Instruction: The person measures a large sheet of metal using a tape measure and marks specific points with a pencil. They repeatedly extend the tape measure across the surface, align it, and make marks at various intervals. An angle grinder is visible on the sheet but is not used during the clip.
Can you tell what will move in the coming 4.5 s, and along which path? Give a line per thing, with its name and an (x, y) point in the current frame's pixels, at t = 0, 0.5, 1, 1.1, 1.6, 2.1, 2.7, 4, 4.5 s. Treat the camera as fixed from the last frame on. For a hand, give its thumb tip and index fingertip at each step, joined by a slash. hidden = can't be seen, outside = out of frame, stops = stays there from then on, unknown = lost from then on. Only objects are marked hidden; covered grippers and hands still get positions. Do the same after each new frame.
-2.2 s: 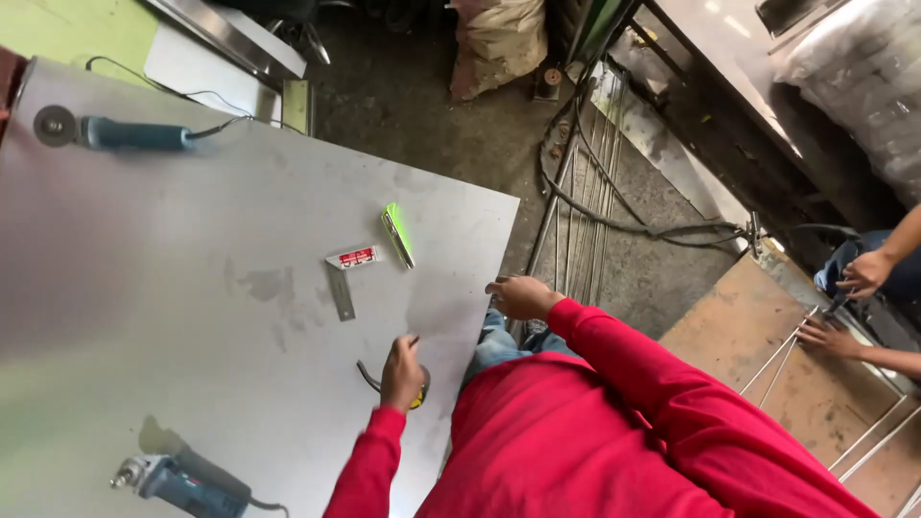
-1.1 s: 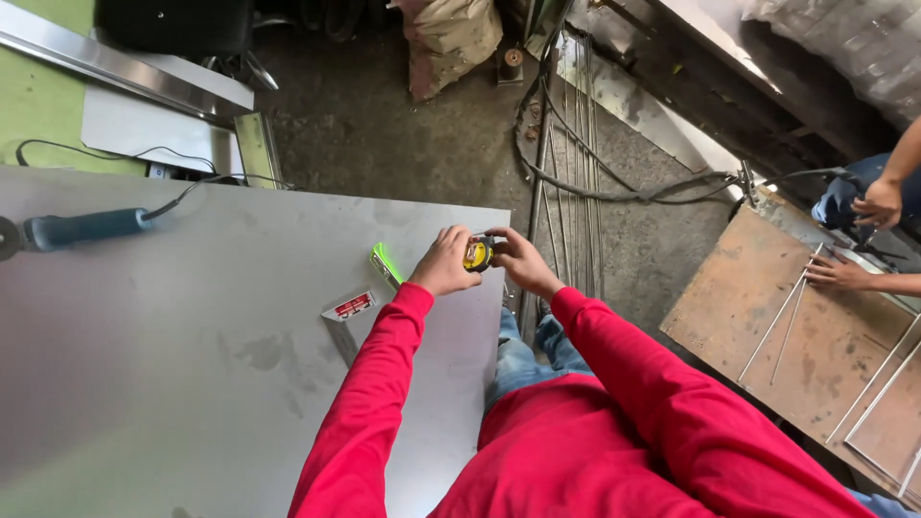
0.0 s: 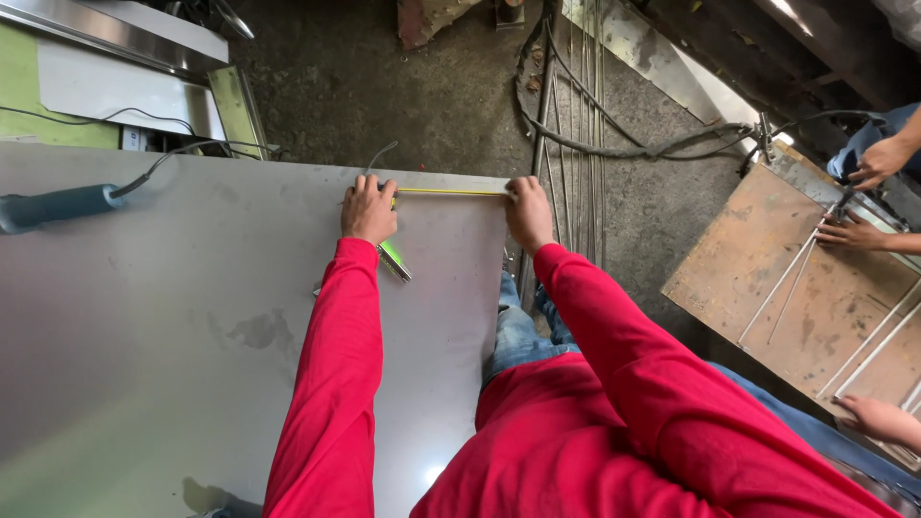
yellow and black tape measure: (394, 199) (398, 196) (403, 192) (403, 191) (402, 190) (376, 195) stops
left hand: (393, 213)/(391, 191) (397, 210)/(391, 188) (392, 205)/(391, 195) (391, 204)/(392, 193) (390, 194)/(388, 188) (418, 178)/(427, 193) (500, 221)/(504, 202) (515, 224)/(510, 230) (436, 199)/(426, 182)

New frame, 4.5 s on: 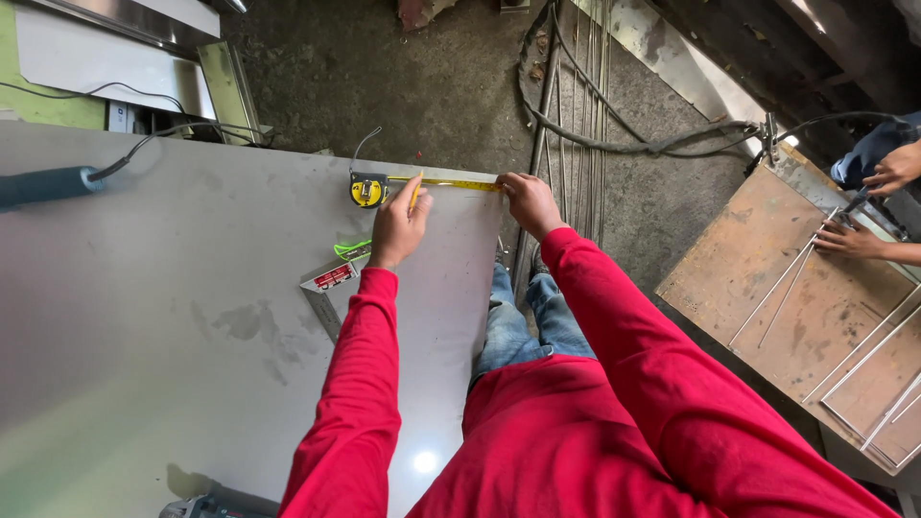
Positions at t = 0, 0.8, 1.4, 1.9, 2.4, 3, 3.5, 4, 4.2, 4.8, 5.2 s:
yellow and black tape measure: (368, 189) (369, 191) (369, 191) (369, 190) (389, 188) (410, 231) (475, 136) (346, 160) (305, 186) (268, 221) (167, 190)
orange pencil: (416, 191) (473, 201) (477, 198) (429, 183) (383, 168) (381, 249) (423, 186) (350, 199) (323, 204) (248, 218) (160, 208)
blue angle grinder with disc: (43, 186) (43, 186) (43, 186) (43, 186) (43, 186) (43, 186) (43, 186) (43, 186) (43, 186) (43, 186) outside
left hand: (429, 197)/(420, 178) (481, 217)/(479, 199) (479, 220)/(481, 203) (474, 230)/(471, 242) (390, 204)/(390, 184) (392, 235)/(396, 225) (439, 157)/(411, 178) (335, 161)/(344, 162) (290, 207)/(290, 193) (258, 242)/(259, 241) (155, 207)/(178, 221)
right hand: (501, 187)/(496, 181) (501, 188)/(489, 181) (501, 187)/(490, 181) (500, 186)/(490, 181) (505, 188)/(502, 181) (387, 217)/(395, 205) (444, 132)/(450, 124) (315, 155)/(331, 163) (206, 186)/(251, 203) (44, 198)/(2, 152) (19, 210)/outside

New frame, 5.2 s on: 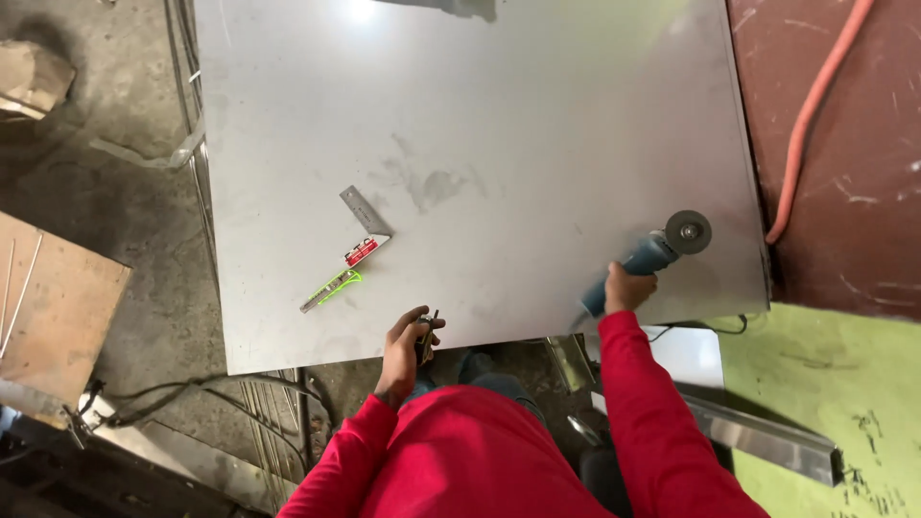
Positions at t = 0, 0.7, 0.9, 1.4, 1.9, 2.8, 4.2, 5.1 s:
yellow and black tape measure: (424, 340) (447, 291) (453, 277) (363, 317) (389, 329) (395, 341) (598, 323) (648, 317)
orange pencil: (432, 322) hidden hidden hidden hidden hidden (566, 302) (613, 300)
blue angle grinder with disc: (648, 259) (691, 239) stops
left hand: (425, 327)/(428, 309) (443, 275)/(449, 268) (445, 259)/(447, 253) (369, 313)/(366, 307) (213, 364)/(209, 368) (228, 363)/(223, 364) (578, 310)/(578, 303) (628, 304)/(623, 304)
right hand: (611, 267)/(644, 272) (642, 230)/(693, 214) (456, 267)/(455, 241) (347, 323)/(339, 301) (385, 325)/(398, 327) (390, 334)/(412, 338) (611, 311)/(619, 322) (659, 306)/(671, 316)

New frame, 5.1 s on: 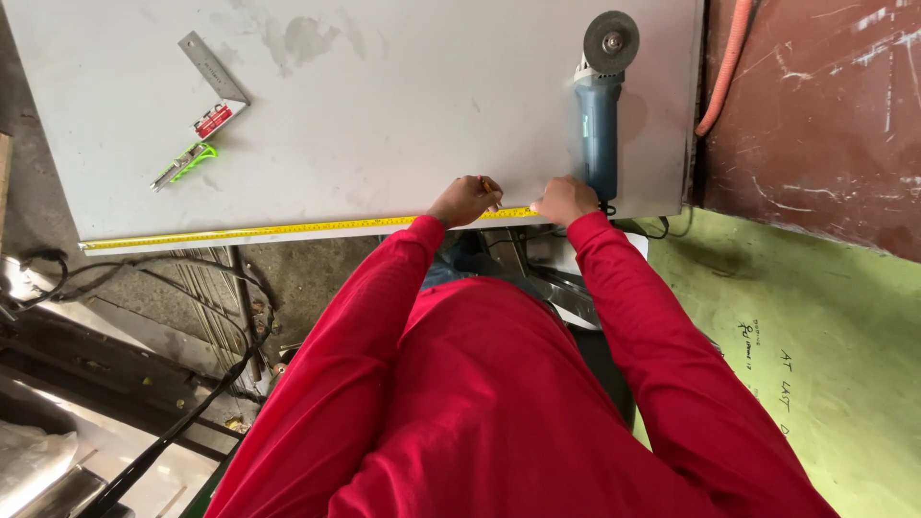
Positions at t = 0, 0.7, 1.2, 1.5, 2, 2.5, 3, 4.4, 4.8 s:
yellow and black tape measure: (527, 211) (530, 212) (532, 210) (534, 209) (530, 209) (454, 218) (539, 210) (562, 210) (561, 210)
orange pencil: (489, 190) (516, 192) (518, 191) (517, 187) (606, 168) (639, 157) (624, 141) (536, 183) (539, 184)
blue angle grinder with disc: (600, 108) (600, 108) (600, 108) (600, 108) (599, 99) (595, 94) (588, 76) (596, 89) (596, 89)
left hand: (503, 195)/(503, 196) (529, 197)/(532, 195) (533, 194)/(528, 201) (533, 191)/(524, 200) (589, 153)/(610, 147) (630, 139)/(636, 134) (608, 143)/(632, 107) (553, 196)/(553, 196) (554, 198)/(552, 198)
right hand: (538, 199)/(552, 211) (548, 199)/(553, 212) (549, 200)/(555, 212) (549, 200)/(554, 212) (549, 194)/(552, 202) (555, 204)/(557, 207) (554, 200)/(564, 203) (576, 199)/(588, 208) (570, 201)/(587, 208)

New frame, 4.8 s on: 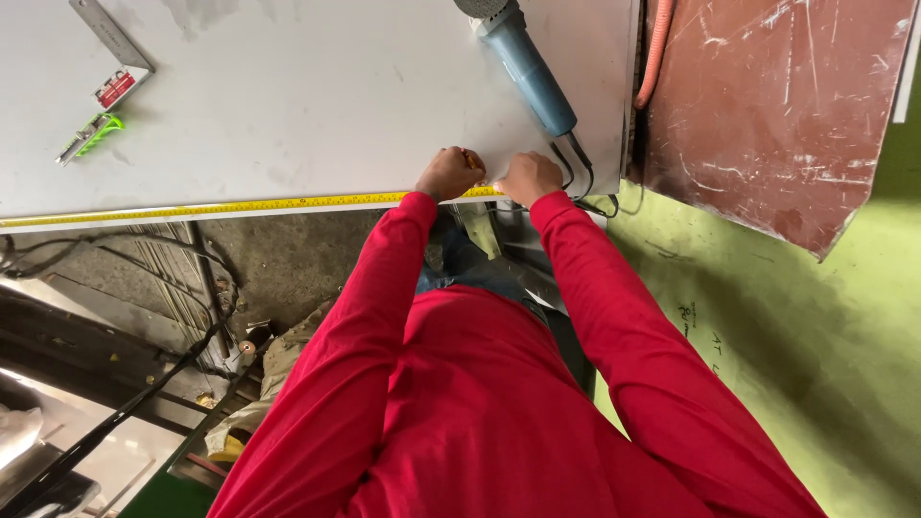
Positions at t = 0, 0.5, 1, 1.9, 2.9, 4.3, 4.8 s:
yellow and black tape measure: (489, 190) (490, 190) (491, 192) (492, 193) (496, 191) (513, 191) (513, 191)
orange pencil: (469, 161) (470, 162) (477, 166) (460, 140) (480, 171) (483, 161) (489, 165)
left hand: (484, 177)/(484, 177) (482, 179)/(487, 178) (490, 181)/(486, 181) (484, 138)/(488, 127) (495, 164)/(500, 157) (498, 171)/(500, 166) (505, 179)/(508, 173)
right hand: (498, 180)/(516, 188) (497, 178)/(516, 186) (500, 181)/(517, 188) (502, 184)/(518, 188) (506, 177)/(520, 184) (522, 185)/(542, 184) (522, 182)/(543, 182)

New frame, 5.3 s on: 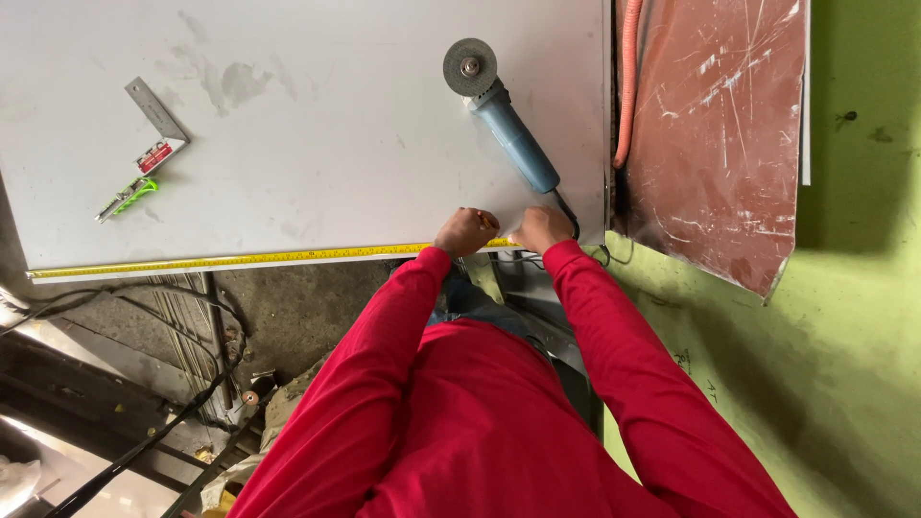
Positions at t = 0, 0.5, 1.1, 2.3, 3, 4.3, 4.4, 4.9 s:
orange pencil: (484, 220) (489, 215) (487, 219) (386, 118) (466, 196) (379, 121) (418, 160) (456, 203)
left hand: (499, 232)/(501, 227) (505, 226)/(508, 220) (504, 232)/(509, 230) (391, 98)/(373, 77) (483, 205)/(486, 204) (391, 98)/(374, 72) (430, 146)/(421, 120) (461, 226)/(466, 201)

